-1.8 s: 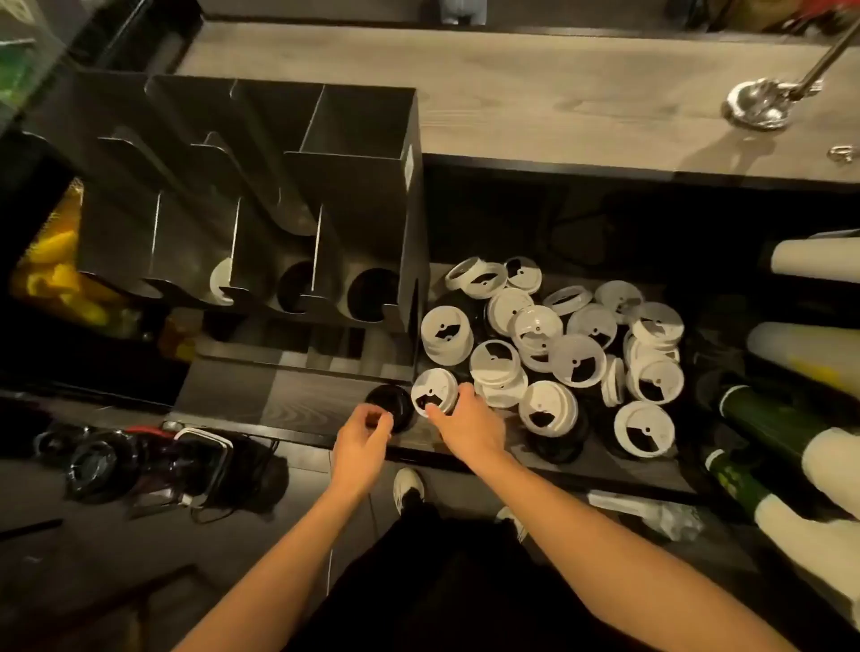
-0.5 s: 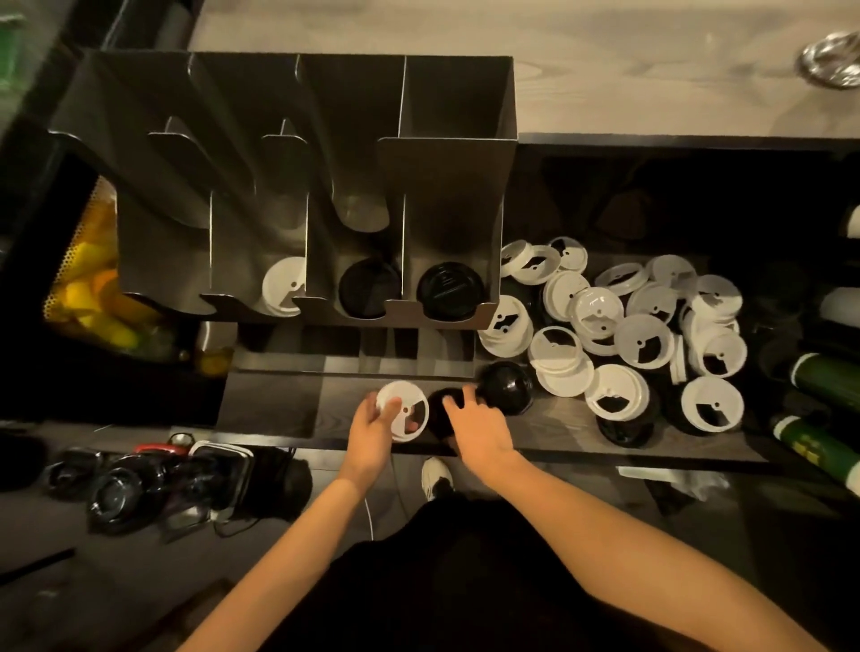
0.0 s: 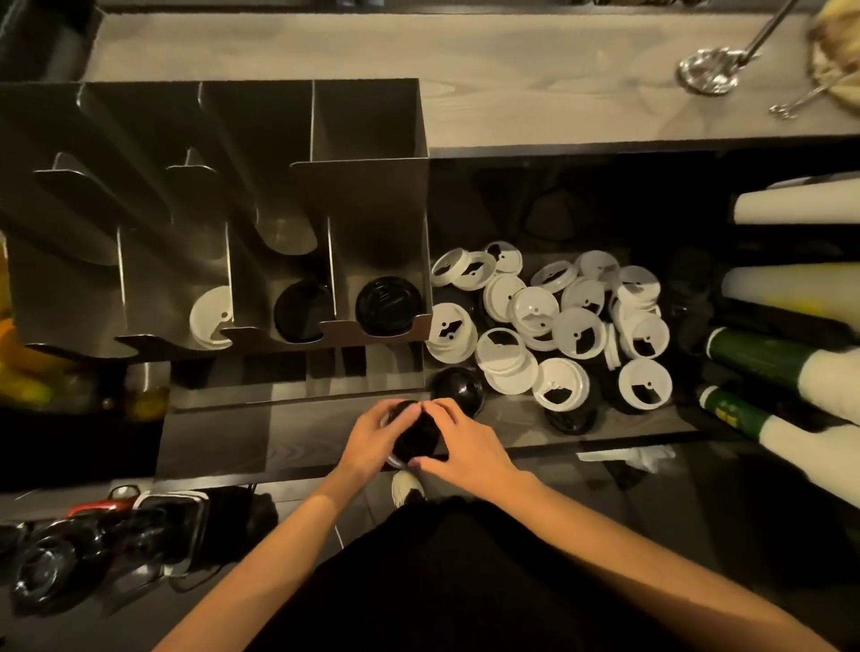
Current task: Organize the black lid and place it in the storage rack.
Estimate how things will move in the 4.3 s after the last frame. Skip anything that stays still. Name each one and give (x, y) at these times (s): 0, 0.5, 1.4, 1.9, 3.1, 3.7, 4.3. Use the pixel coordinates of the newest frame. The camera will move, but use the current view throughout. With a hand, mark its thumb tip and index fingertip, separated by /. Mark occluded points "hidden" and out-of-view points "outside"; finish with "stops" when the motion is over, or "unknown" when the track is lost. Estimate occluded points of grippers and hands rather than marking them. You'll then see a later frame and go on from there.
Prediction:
white cup lid: (396, 458) (409, 456) (425, 467) (457, 439) (337, 489) (272, 487) (273, 481)
glossy black cup lid: (417, 433) (416, 422) (427, 436) (467, 411) (323, 465) (250, 459) (251, 452)
black cup lid with tab: (458, 390) (453, 391) (456, 387) (498, 359) (343, 408) (311, 442) (312, 436)
left hand: (413, 404)/(415, 404) (416, 395)/(420, 401) (422, 410)/(420, 412) (451, 380)/(453, 384) (333, 432)/(326, 432) (257, 436)/(263, 431) (252, 425)/(265, 425)
right hand: (411, 456)/(421, 401) (478, 427)/(466, 407) (469, 406)/(463, 392) (519, 343)/(507, 344) (354, 416)/(349, 370) (329, 433)/(323, 402) (334, 415)/(339, 392)

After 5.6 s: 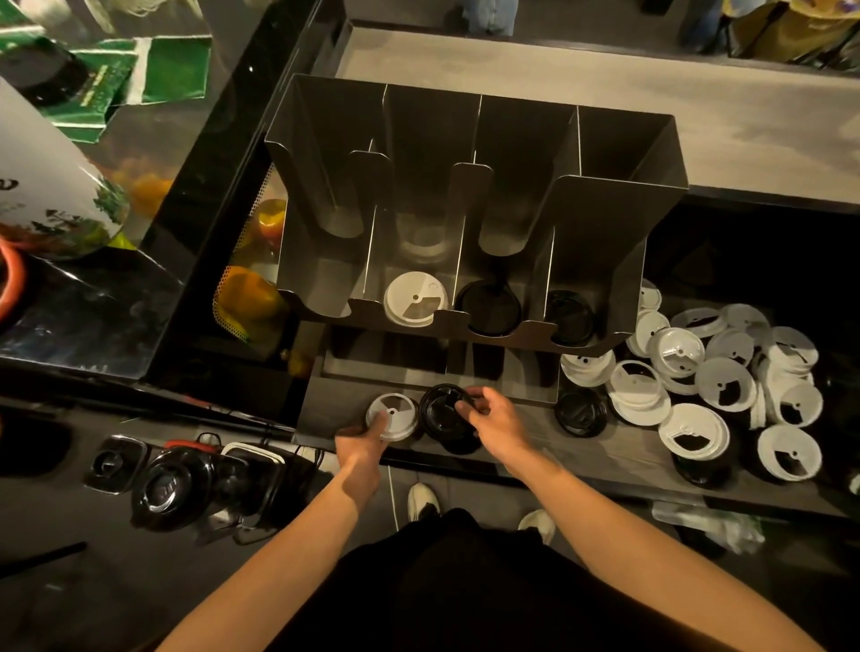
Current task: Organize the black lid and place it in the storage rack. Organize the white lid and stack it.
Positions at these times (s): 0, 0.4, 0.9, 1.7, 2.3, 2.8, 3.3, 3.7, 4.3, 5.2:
white cup lid: (391, 417) (399, 412) (411, 411) stops
glossy black cup lid: (446, 410) (455, 409) (501, 417) (521, 433) stops
black cup lid with tab: (458, 442) (458, 442) (458, 442) (465, 420) (458, 424) stops
left hand: (387, 414)/(378, 422) (401, 435)/(379, 420) (421, 426)/(410, 411) (498, 421)/(494, 413) (651, 418)/(655, 421) (715, 370)/(724, 372) (717, 366)/(711, 359) (704, 376)/(703, 367) (706, 425)/(711, 424) (690, 402)/(696, 404)
right hand: (457, 401)/(461, 393) (465, 400)/(471, 390) (513, 407)/(516, 396) (538, 421)/(543, 411) (697, 418)/(687, 423) (786, 376)/(770, 374) (743, 369)/(735, 357) (724, 378)/(720, 359) (742, 426)/(741, 416) (687, 447)/(697, 399)

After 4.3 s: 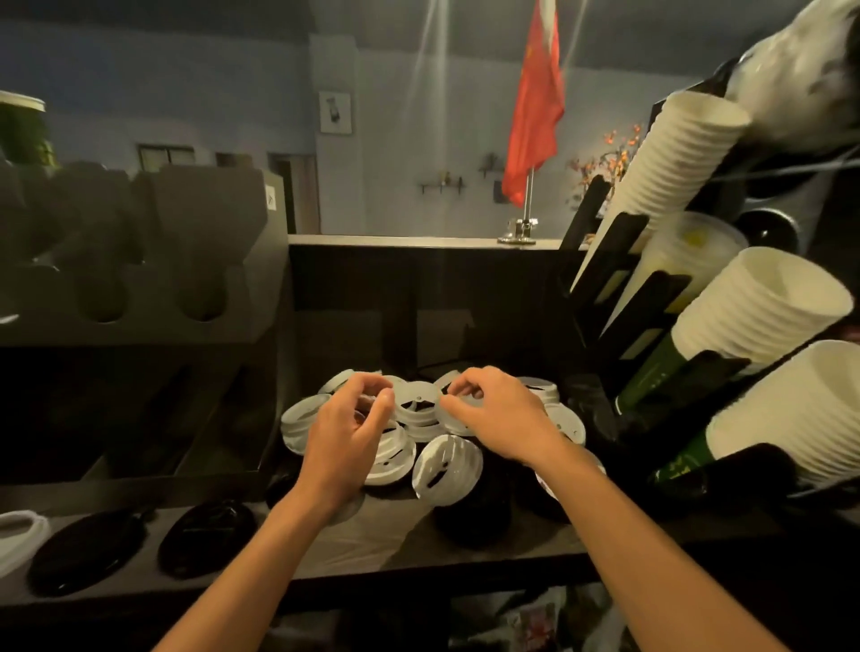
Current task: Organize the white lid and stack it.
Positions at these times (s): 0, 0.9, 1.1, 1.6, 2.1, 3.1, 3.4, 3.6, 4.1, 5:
white cup lid stack: hidden (445, 407) (448, 398) (408, 385) (384, 382) (402, 388) (396, 405) (374, 417) (376, 445) (359, 488)
white cup lid: (445, 469) (440, 456) (442, 442) (428, 424) (414, 354) (403, 377) hidden hidden hidden hidden
white cup lid: hidden hidden (437, 473) (437, 473) (437, 473) (437, 473) (437, 473) (437, 473) (437, 473) (377, 459)
left hand: (391, 388)/(396, 387) (406, 408)/(410, 406) (418, 412)/(418, 395) (391, 391)/(395, 387) (373, 385)/(379, 371) (375, 378)/(386, 374) (392, 396)/(389, 378) (382, 415)/(373, 397) (363, 419)/(376, 423) (345, 430)/(363, 440)
right hand: (442, 392)/(446, 392) (425, 470)/(425, 415) (428, 452)/(425, 406) (423, 428)/(422, 395) (427, 338)/(420, 342) (409, 370)/(412, 377) (425, 391)/(400, 361) (391, 401)/(385, 382) (422, 422)/(432, 397) (390, 498)/(363, 419)

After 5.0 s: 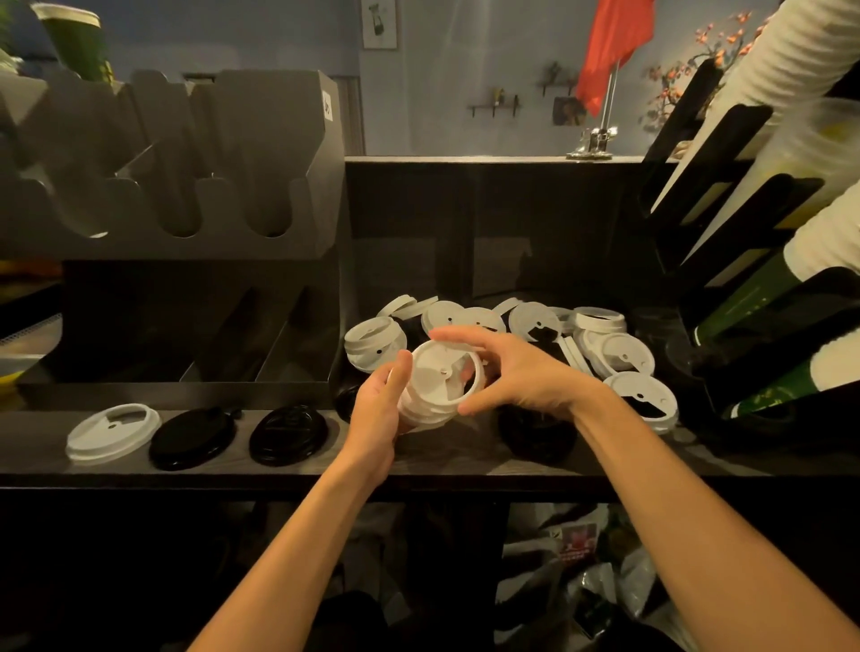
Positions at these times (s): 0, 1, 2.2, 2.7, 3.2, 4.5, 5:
white cup lid stack: (425, 401) (431, 389) (398, 374) (397, 373) (399, 366) (386, 371) (385, 373)
white cup lid: (445, 372) (431, 384) hidden hidden hidden hidden hidden
white cup lid: hidden hidden (452, 333) (409, 368) hidden hidden hidden
white cup lid: hidden hidden (446, 375) (446, 375) (446, 375) (440, 379) (434, 360)
left hand: (412, 344)/(427, 358) (435, 371)/(428, 362) (394, 344)/(391, 346) (394, 332)/(393, 343) (391, 345)/(383, 343) (376, 349)/(361, 348) (377, 350)/(362, 350)
right hand: (456, 409)/(429, 335) (429, 349)/(414, 338) (439, 353)/(464, 311) (416, 397)/(409, 327) (445, 337)/(439, 319) (440, 384)/(441, 376) (444, 367)/(443, 369)

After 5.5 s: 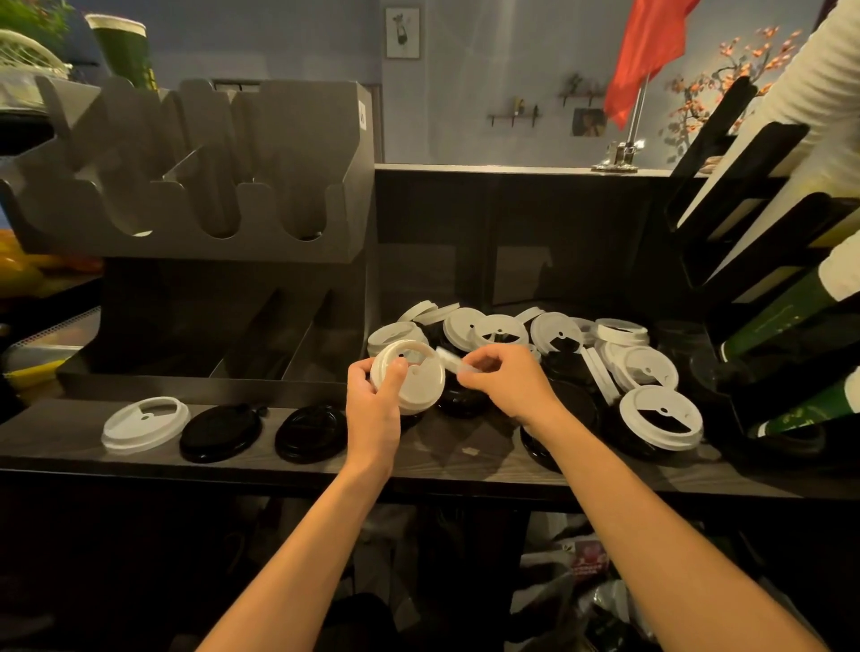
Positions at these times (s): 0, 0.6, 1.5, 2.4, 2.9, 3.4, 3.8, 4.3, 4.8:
white cup lid stack: (407, 376) (397, 372) (398, 365) (405, 368) (379, 354) (369, 359) (372, 357) (372, 352) (379, 358)
white cup lid: (457, 363) (448, 332) (398, 358) hidden hidden hidden hidden hidden hidden
white cup lid: (394, 335) (394, 335) (394, 335) (394, 335) (394, 335) (388, 321) (408, 308) (393, 345) (380, 345)
left hand: (401, 355)/(384, 356) (391, 353)/(378, 359) (400, 350)/(381, 352) (401, 349)/(391, 353) (381, 340)/(367, 340) (368, 344)/(348, 344) (376, 345)/(350, 342) (403, 353)/(374, 339) (362, 347)/(373, 348)
right hand: (460, 370)/(459, 361) (465, 338)/(480, 306) (412, 383)/(433, 350) (424, 345)/(424, 320) (422, 309)/(424, 296) (387, 349)/(387, 309) (398, 314)/(424, 287) (394, 308)/(416, 352) (404, 315)/(395, 329)

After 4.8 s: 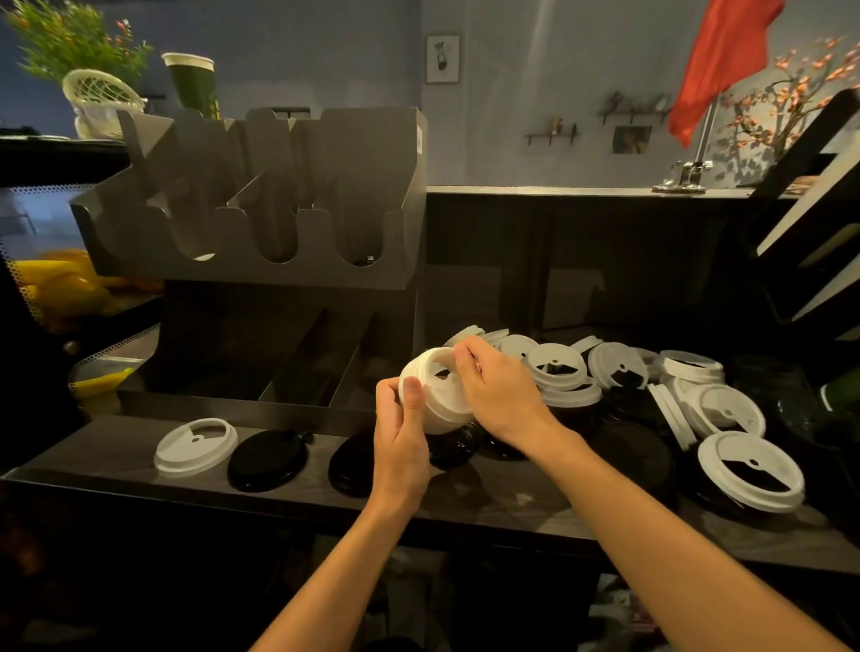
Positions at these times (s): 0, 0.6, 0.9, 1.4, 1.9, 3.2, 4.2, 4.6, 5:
white cup lid stack: (431, 391) (421, 391) (414, 389) (423, 393) (481, 368) (599, 354) (685, 386) (668, 362) (641, 353)
white cup lid: hidden hidden (459, 376) (462, 367) (548, 322) (601, 345) hidden hidden hidden
white cup lid: (751, 470) (751, 470) (751, 470) (751, 470) (751, 470) (751, 470) (730, 461) (765, 399) (697, 371)
left hand: (417, 381)/(425, 379) (414, 381)/(404, 380) (409, 379)/(391, 380) (435, 389)/(401, 381) (496, 360)/(460, 356) (605, 341)/(577, 343) (692, 376)/(668, 364) (680, 356)/(649, 346) (657, 356)/(625, 338)
right hand: (459, 345)/(448, 359) (438, 348)/(425, 357) (462, 370)/(458, 349) (456, 375)/(467, 365) (563, 307)/(560, 341) (611, 342)/(641, 341) (726, 474)/(743, 407) (748, 389)/(798, 345) (733, 337)/(727, 347)

